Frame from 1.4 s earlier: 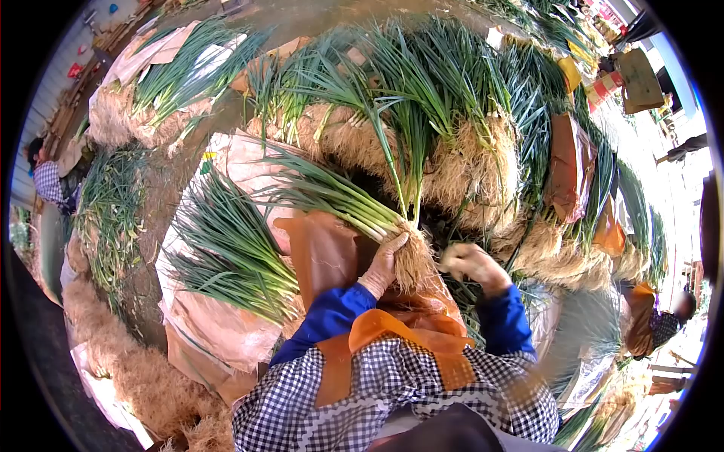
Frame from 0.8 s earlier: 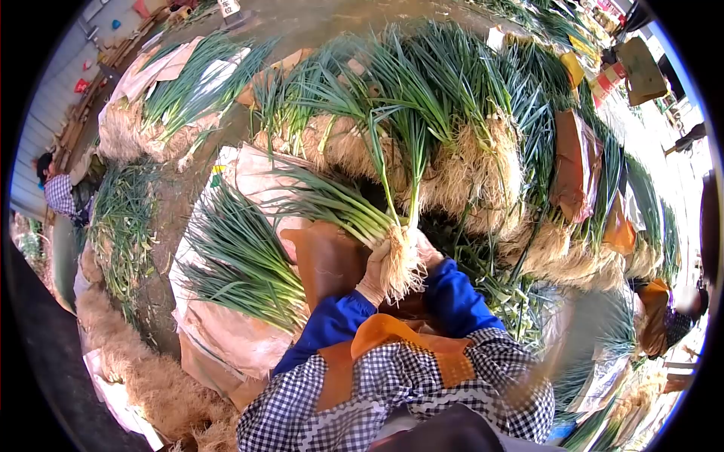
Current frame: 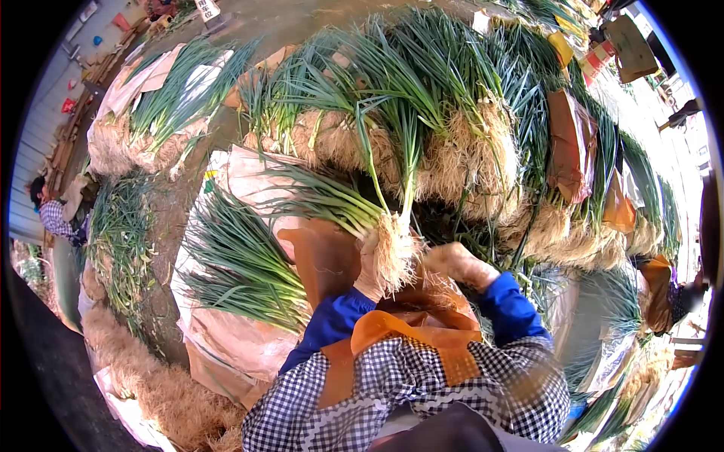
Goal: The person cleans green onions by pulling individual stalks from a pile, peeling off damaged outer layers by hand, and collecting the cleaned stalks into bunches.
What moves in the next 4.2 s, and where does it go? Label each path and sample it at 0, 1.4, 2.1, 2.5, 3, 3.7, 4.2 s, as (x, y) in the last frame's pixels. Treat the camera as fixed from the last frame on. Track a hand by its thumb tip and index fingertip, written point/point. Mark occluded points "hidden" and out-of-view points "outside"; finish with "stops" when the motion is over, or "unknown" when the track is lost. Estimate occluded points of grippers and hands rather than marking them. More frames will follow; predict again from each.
thick bunch of green onions: (351, 210) (350, 207) (270, 192) (190, 216) (153, 229) (162, 223) (222, 222)
left hand: (376, 226)/(398, 219) (381, 234)/(400, 224) (223, 213)/(243, 225) (111, 230)/(125, 203) (80, 299)/(80, 280) (67, 246)/(69, 233) (238, 235)/(241, 224)
right hand: (429, 261)/(431, 266) (434, 243)/(436, 258) (463, 255)/(468, 262) (383, 220)/(379, 199) (387, 199)/(384, 196) (377, 198)/(377, 195) (467, 263)/(470, 270)

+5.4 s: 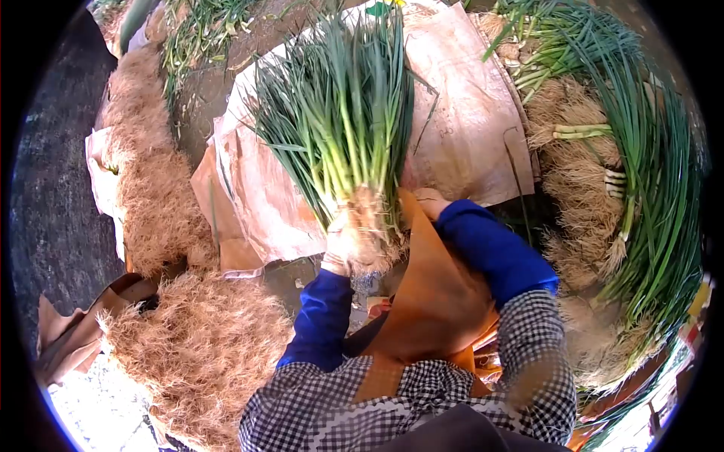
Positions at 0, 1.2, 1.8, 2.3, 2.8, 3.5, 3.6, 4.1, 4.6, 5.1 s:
thick bunch of green onions: (353, 149) (385, 131) stops
fanned bunch of green onions: hidden hidden hidden hidden (641, 250) (592, 294) (592, 304) (588, 302) (586, 303) (585, 309)
left hand: (349, 209)/(361, 194) (379, 205)/(375, 200) (334, 257)/(339, 251) (468, 448)/(466, 439) (562, 333)/(560, 334) (550, 341)/(557, 324) (544, 349)/(551, 334) (536, 346)/(546, 332) (531, 345)/(541, 331) (532, 358)/(551, 336)
right hand: (404, 204)/(402, 208) (556, 351)/(555, 341) (485, 345)/(493, 323) (526, 392)/(523, 377) (608, 265)/(613, 268) (519, 384)/(518, 383) (519, 382)/(523, 381) (548, 361)/(540, 360) (548, 366)/(549, 363) (521, 379)/(520, 381)

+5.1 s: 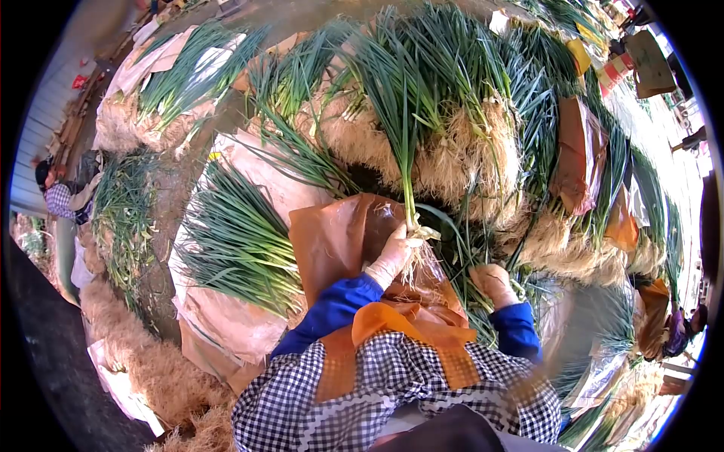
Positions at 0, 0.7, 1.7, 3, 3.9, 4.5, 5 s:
fanned bunch of green onions: (406, 175) (398, 168) (386, 174) (388, 170) (293, 131) (263, 138) (468, 136)
a few loose green onion stalks: (322, 169) (322, 169) (322, 169) (322, 169) (327, 165) (407, 100) (573, 161)
left hand: (422, 240)/(422, 216) (408, 216)/(415, 211) (387, 220)/(398, 222) (392, 217)/(399, 216) (314, 185)/(320, 179) (305, 162)/(304, 155) (479, 193)/(484, 186)
right hand: (466, 265)/(474, 269) (453, 256)/(461, 255) (445, 274)/(453, 278) (469, 276)/(475, 279) (346, 203)/(356, 177) (427, 145)/(427, 139) (552, 186)/(555, 191)

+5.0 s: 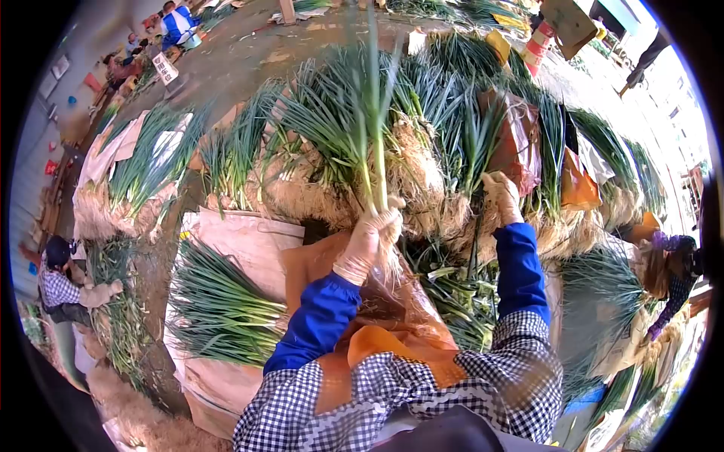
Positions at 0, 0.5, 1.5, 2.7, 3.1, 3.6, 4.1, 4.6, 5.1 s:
fanned bunch of green onions: (370, 164) (396, 172) (399, 189) (410, 175) (413, 176) (413, 175) (416, 197) (409, 199) (411, 202)
left hand: (393, 209)/(398, 202) (424, 228)/(425, 228) (427, 226)/(431, 225) (422, 215)/(427, 216) (423, 222)/(422, 226) (423, 221)/(423, 226) (428, 249)/(430, 250) stops
right hand: (482, 178)/(488, 182) (467, 181)/(466, 177) (493, 269)/(496, 273) (482, 274)/(489, 284) (469, 241)/(485, 236) (498, 252)/(504, 255) (448, 224)/(444, 217) (468, 288)/(470, 294) (439, 229)/(442, 237)

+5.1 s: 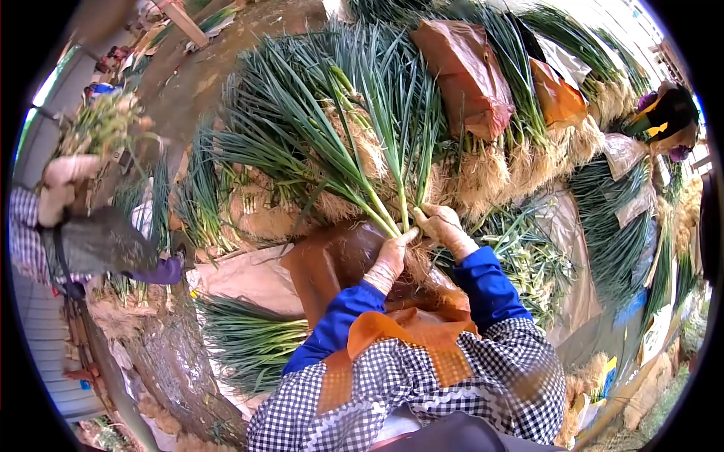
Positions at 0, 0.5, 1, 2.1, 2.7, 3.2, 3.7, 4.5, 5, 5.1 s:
fanned bunch of green onions: (376, 190) (370, 179) (336, 183) (370, 219) (369, 218) (371, 217) (379, 209) (359, 199) (406, 221) (411, 221)
left hand: (416, 232)/(416, 227) (398, 227)/(406, 221) (387, 216)/(390, 218) (420, 257)/(422, 252) (409, 263)/(419, 260) (416, 267)/(421, 259) (419, 254)/(426, 250) (411, 251)/(420, 227) (449, 266)/(456, 253) (453, 268)/(458, 255)
right hand: (416, 211)/(423, 216) (482, 239)/(494, 245) (433, 160)/(434, 158) (452, 252)/(454, 269) (430, 196)/(411, 206) (460, 267)/(466, 263) (429, 236)/(422, 235) (484, 178)/(486, 182) (472, 232)/(476, 233) (474, 214)/(482, 217)

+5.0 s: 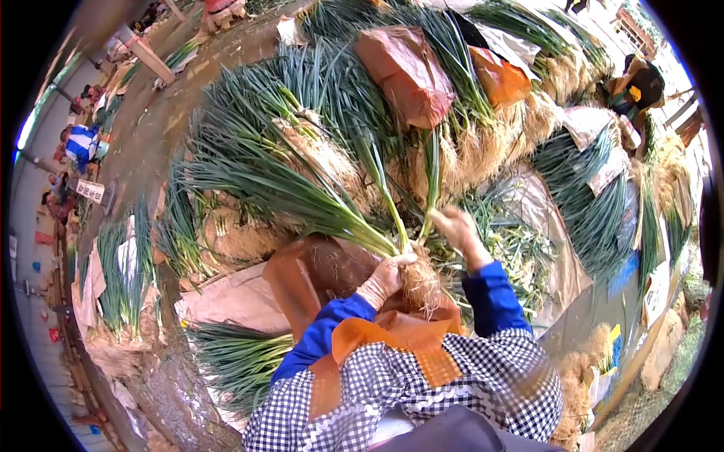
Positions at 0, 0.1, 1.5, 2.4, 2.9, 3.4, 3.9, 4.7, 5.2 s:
fanned bunch of green onions: (362, 220) (367, 219) (370, 227) (338, 204) (353, 213) (355, 219) (364, 233) (364, 232) (354, 217)
left hand: (411, 257)/(417, 245) (416, 259)/(419, 246) (406, 269)/(414, 258) (374, 269)/(387, 236) (396, 254)/(404, 241) (393, 254)/(400, 237) (410, 277)/(416, 259) (412, 270)/(411, 259) (392, 267)/(404, 245)
right hand: (426, 220)/(433, 221) (428, 203)/(438, 205) (424, 224)/(417, 234) (453, 180)/(456, 181) (385, 225)/(397, 215) (421, 279)/(421, 282) (439, 222)/(432, 224) (422, 260)/(418, 242) (472, 274)/(476, 270)

